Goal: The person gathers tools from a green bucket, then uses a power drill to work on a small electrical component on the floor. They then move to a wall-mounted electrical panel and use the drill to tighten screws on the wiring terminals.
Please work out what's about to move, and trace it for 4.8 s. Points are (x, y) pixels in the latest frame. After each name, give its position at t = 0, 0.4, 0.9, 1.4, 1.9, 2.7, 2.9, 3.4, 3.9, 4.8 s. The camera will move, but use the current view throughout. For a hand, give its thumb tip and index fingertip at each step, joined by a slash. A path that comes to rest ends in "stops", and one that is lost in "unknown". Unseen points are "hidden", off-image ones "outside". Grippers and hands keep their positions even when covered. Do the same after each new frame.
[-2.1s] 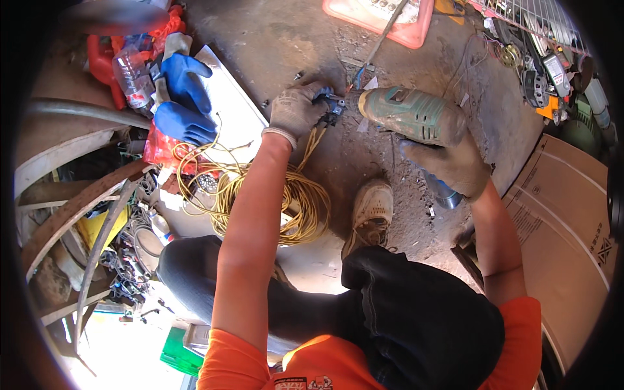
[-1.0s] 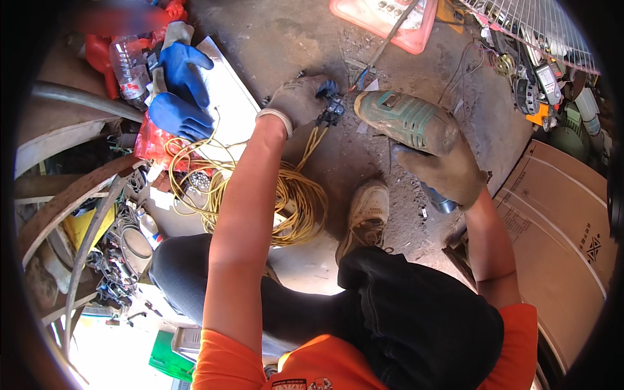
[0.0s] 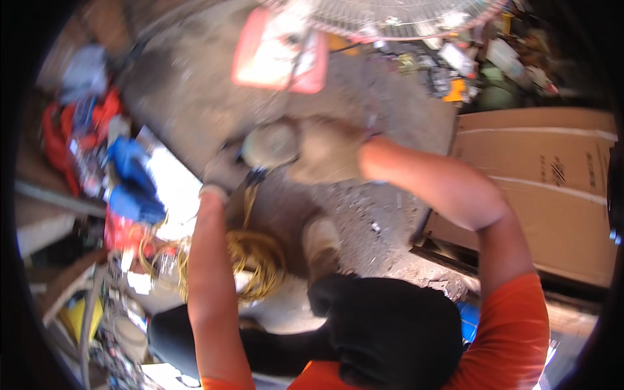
green cordless drill: (271, 145) (263, 146) (253, 146) (249, 143) (240, 146) (404, 162) (396, 179) (381, 182) (381, 182) (362, 172)
black terminal block: (254, 176) (253, 178) (250, 179) hidden hidden hidden (259, 162) stops
left hand: (254, 158)/(252, 141) (247, 163)/(242, 149) (245, 164)/(247, 150) (240, 169)/(240, 154) (231, 167)/(231, 157) (274, 155)/(278, 147) (283, 163)/(292, 162) (273, 168)/(283, 157) (280, 168)/(284, 157) (281, 162)/(290, 152)
right hand: (294, 164)/(285, 139) (298, 167)/(287, 144) (295, 167)/(285, 148) (290, 167)/(284, 146) (292, 166)/(282, 151) (398, 189)/(393, 160) (396, 206)/(392, 169) (380, 212)/(376, 177) (378, 211)/(374, 177) (364, 199)/(356, 169)

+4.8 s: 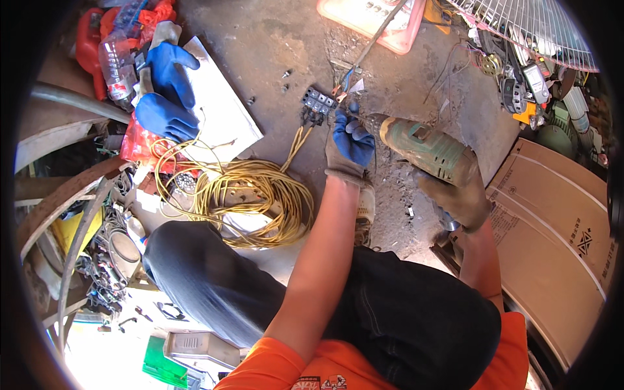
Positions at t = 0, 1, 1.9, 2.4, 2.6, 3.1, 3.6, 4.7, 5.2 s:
green cordless drill: (431, 152) (425, 151) (405, 144) (401, 146) (402, 141) (402, 111) (399, 94) (392, 86) (396, 83)
left hand: (338, 109)/(351, 102) (337, 106)/(347, 95) (329, 105)/(335, 95) (328, 104)/(335, 94) (327, 104)/(333, 93) (331, 103)/(337, 90) (332, 104)/(341, 91) (335, 105)/(340, 95) (352, 137)/(359, 126)
right hand: (424, 182)/(425, 146) (418, 181)/(419, 148) (408, 166)/(405, 123) (405, 166)/(401, 123) (406, 162)/(401, 120) (409, 144)/(406, 113) (404, 128)/(398, 97) (401, 120)/(394, 95) (409, 120)/(396, 87)

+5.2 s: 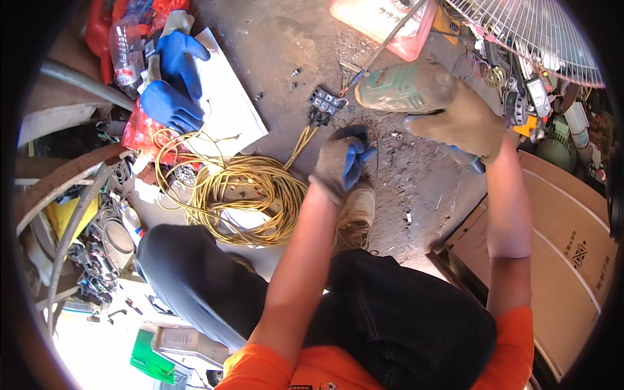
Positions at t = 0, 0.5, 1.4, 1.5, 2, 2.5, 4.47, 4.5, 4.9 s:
green cordless drill: (405, 88) (470, 137) (460, 148) (459, 148) (459, 147) (452, 146) (402, 87) (401, 87) (388, 88)
left hand: (356, 139)/(363, 129) (326, 93)/(332, 94) (323, 94)/(333, 88) (326, 94)/(337, 88) (334, 103)/(341, 97) (329, 110)/(339, 100) (321, 104)/(327, 83) stops
right hand: (416, 124)/(404, 91) (462, 171)/(468, 128) (446, 187)/(456, 140) (446, 186)/(455, 140) (447, 185)/(455, 145) (443, 182)/(455, 137) (402, 126)/(402, 114) (402, 125)/(402, 114) (397, 130)/(392, 100)

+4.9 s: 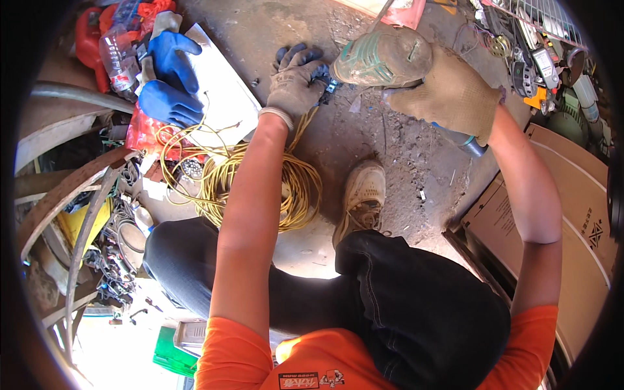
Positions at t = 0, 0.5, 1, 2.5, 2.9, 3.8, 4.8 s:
green cordless drill: (385, 58) (382, 56) (377, 56) (471, 96) (424, 121) (417, 128) (417, 128)
coil of yellow wire: (275, 188) (275, 188) (275, 188) (275, 188) (275, 188) (248, 193) (253, 195)
black terminal block: (329, 87) (330, 86) (326, 81) (313, 90) stops
left hand: (321, 83)/(325, 65) (324, 82)/(326, 66) (329, 86)/(328, 66) (252, 96)/(257, 77) (209, 203)/(191, 185) (185, 158)/(185, 158) (226, 204)/(216, 160)
right hand: (400, 101)/(391, 71) (396, 103)/(383, 65) (396, 100)/(381, 64) (467, 139)/(462, 92) (430, 140)/(438, 109) (385, 127)/(392, 99) (245, 128)/(219, 134)

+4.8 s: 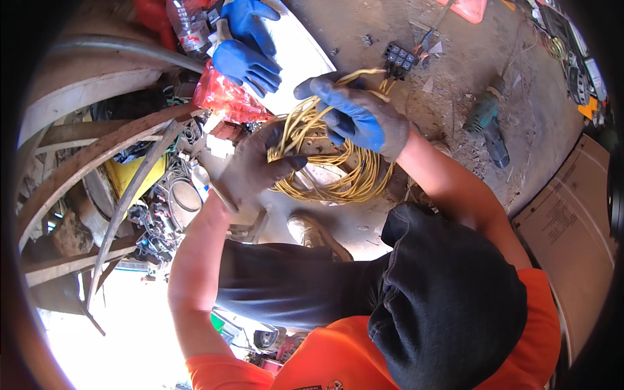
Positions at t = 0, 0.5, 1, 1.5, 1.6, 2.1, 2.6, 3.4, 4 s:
coil of yellow wire: (330, 154) (326, 158) (324, 152) (317, 153) (316, 154) (308, 152) (319, 147) (315, 155) (312, 150)
black terminal block: (399, 58) (399, 58) (399, 58) (399, 58) (399, 58) (399, 58) (399, 58) (392, 79) (369, 97)
left hand: (298, 162)/(291, 120) (308, 191)/(314, 130) (368, 173)/(335, 144) (381, 176)/(351, 145) (381, 175)/(357, 147) (323, 165)/(327, 158) (375, 139)/(361, 130) (352, 149)/(350, 136) (335, 162)/(334, 159)
right hand: (334, 84)/(301, 91) (391, 90)/(348, 116) (402, 72)/(381, 76) (377, 143)/(371, 161) (375, 139)/(368, 161) (405, 67)/(379, 77) (409, 64)/(400, 89) (483, 109)/(472, 152) (445, 107)/(437, 151)

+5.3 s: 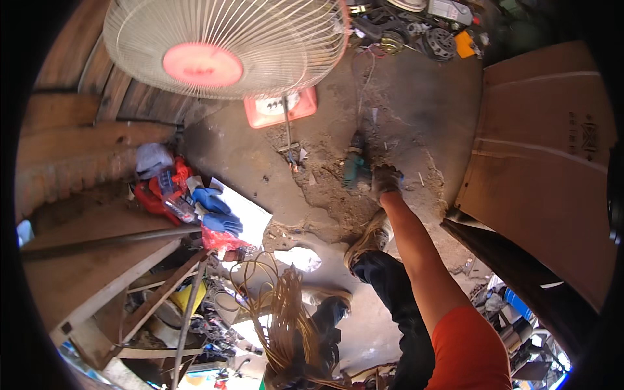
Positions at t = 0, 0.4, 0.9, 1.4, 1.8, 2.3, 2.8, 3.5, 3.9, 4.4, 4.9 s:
green cordless drill: (355, 170) (599, 153) hidden hidden hidden hidden hidden hidden hidden hidden hidden
coil of yellow wire: (288, 317) (396, 321) hidden hidden hidden hidden hidden hidden hidden hidden hidden
left hand: (288, 363)/(299, 358) outside/(424, 383) unknown
right hand: (370, 186)/(377, 166) (563, 268)/(533, 235) unknown

